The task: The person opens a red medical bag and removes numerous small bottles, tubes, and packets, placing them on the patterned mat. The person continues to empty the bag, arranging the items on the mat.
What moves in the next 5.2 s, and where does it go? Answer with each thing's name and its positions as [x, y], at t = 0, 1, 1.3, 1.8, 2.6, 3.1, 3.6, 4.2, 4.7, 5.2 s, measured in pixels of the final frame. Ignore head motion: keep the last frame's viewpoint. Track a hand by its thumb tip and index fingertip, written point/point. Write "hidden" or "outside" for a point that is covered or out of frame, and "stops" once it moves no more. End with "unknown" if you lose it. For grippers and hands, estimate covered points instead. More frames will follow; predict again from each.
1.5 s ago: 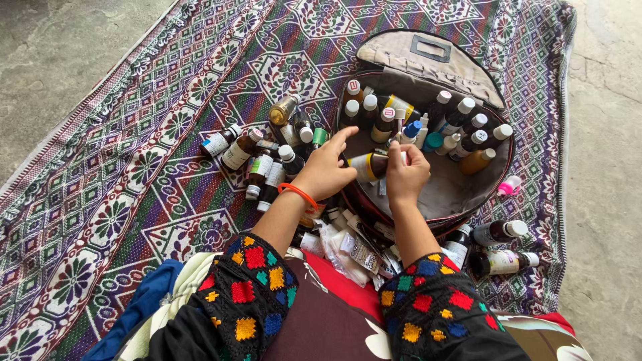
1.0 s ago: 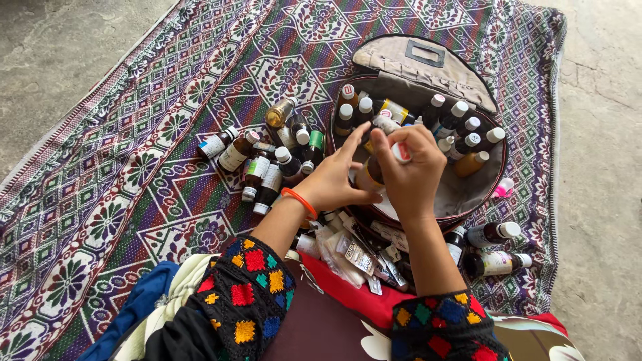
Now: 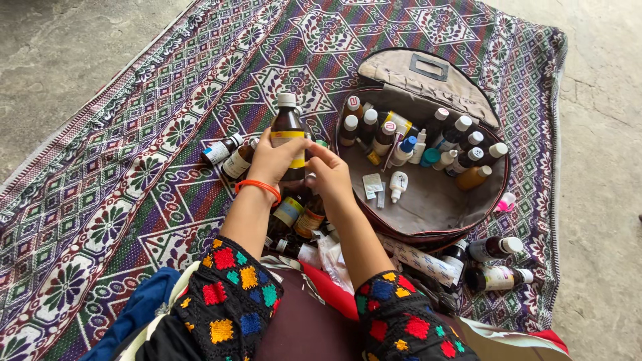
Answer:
large brown bottle with yellow label: [288, 138] [270, 102] stops
brown bottle with orange label and white cap: [368, 128] [368, 128] [368, 128] [373, 122] [367, 157] [354, 154] [354, 155] [350, 152] [325, 144] [274, 128]
pink and white tube: hidden hidden hidden hidden hidden [397, 156] [396, 154] [403, 153] [345, 145] [290, 131]
white bottle with blue cap: [403, 150] [403, 150] [403, 150] [403, 150] [403, 150] [403, 150] [416, 147] [422, 161] [365, 148] [314, 137]
left hand: [308, 141]/[293, 124] [292, 129]/[283, 117] [293, 134]/[287, 119] [343, 145]/[338, 122] [363, 180]/[364, 140] [367, 174]/[356, 149] [366, 174]/[357, 151] [365, 169]/[356, 146] [345, 145]/[338, 146] [293, 134]/[279, 124]
right hand: [311, 158]/[307, 143] [308, 155]/[311, 127] [348, 149]/[348, 130] [349, 151]/[366, 114] [381, 154]/[386, 145] [378, 170]/[406, 151] [382, 164]/[405, 142] [404, 156]/[412, 160] [355, 150]/[355, 149] [295, 165]/[306, 123]

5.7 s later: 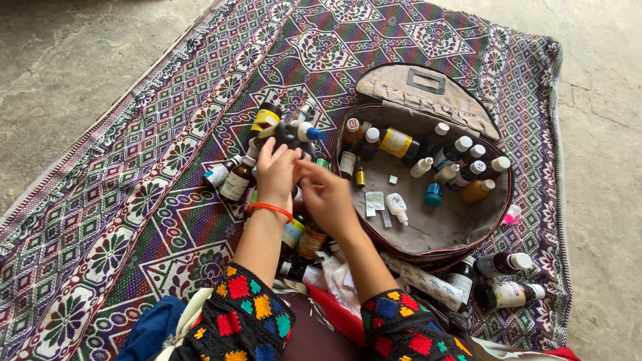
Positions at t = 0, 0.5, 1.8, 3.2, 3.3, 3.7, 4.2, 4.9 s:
pink and white tube: [279, 134] [269, 120] stops
brown bottle with green and white label: [348, 162] [348, 162] [366, 158] [400, 246] [399, 242] [313, 177] [271, 159] hidden
tiny dark bottle with yellow label: [359, 175] [359, 174] [358, 197] hidden hidden hidden hidden [477, 297]
left hand: [294, 152]/[272, 138] [315, 159]/[307, 141] [346, 169]/[343, 160] [410, 272]/[394, 252] [408, 268]/[393, 247] [321, 199]/[304, 180] [282, 181]/[265, 153] [363, 220]/[377, 194]
right hand: [305, 181]/[297, 163] [337, 182]/[370, 159] [367, 169]/[368, 161] [492, 297]/[499, 280] [494, 294]/[503, 280] [506, 287]/[510, 272] [490, 280]/[489, 264] [435, 250]/[433, 244]

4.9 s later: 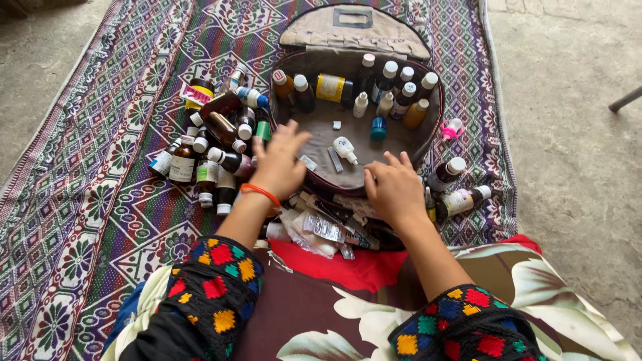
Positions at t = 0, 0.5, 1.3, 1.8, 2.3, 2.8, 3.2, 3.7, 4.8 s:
small brown bottle with white label and marked cap: [402, 101] [402, 101] [400, 98] [388, 118] [366, 143] [308, 174] [302, 191] [275, 178] [249, 180]
amber syrup bottle with white cap: [425, 87] [425, 87] hidden hidden [380, 158] [343, 184] [340, 168] [426, 176] [465, 187]
orange bottle with white cap: [415, 113] [415, 113] hidden hidden [359, 143] [365, 154] [369, 162] [373, 171] [373, 171]
left hand: [301, 164]/[309, 137] [310, 157]/[324, 143] [315, 153]/[329, 124] [316, 155]/[332, 132] [329, 173]/[331, 133] [348, 208]/[332, 164] [336, 216]/[324, 186] [285, 179]/[282, 170] [236, 161]/[221, 150]
right hand: [367, 172]/[368, 169] [345, 148]/[375, 100] [389, 99]/[404, 76] [383, 118]/[384, 102] [353, 147]/[363, 129] [314, 189]/[319, 162] [319, 193]/[331, 171] [403, 188]/[406, 187] [455, 202]/[479, 192]

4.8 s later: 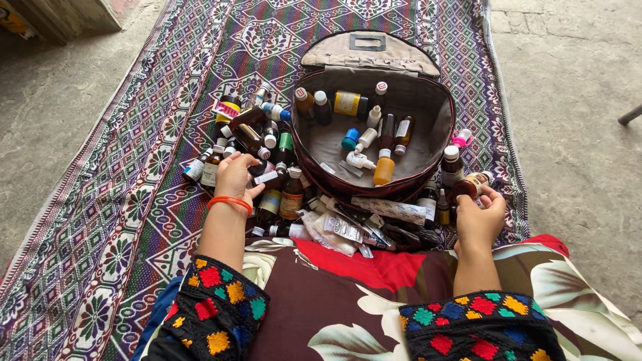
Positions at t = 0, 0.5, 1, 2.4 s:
dark bottle with pale blue-white label: [426, 205] [426, 205] [432, 182] [406, 118]
left hand: [256, 161]/[241, 152] [258, 154]/[248, 139] [257, 148]/[256, 138] [267, 148]/[268, 136]
right hand: [460, 197]/[482, 187] [445, 199]/[458, 189] [420, 180]/[430, 167] [380, 149]/[394, 127]

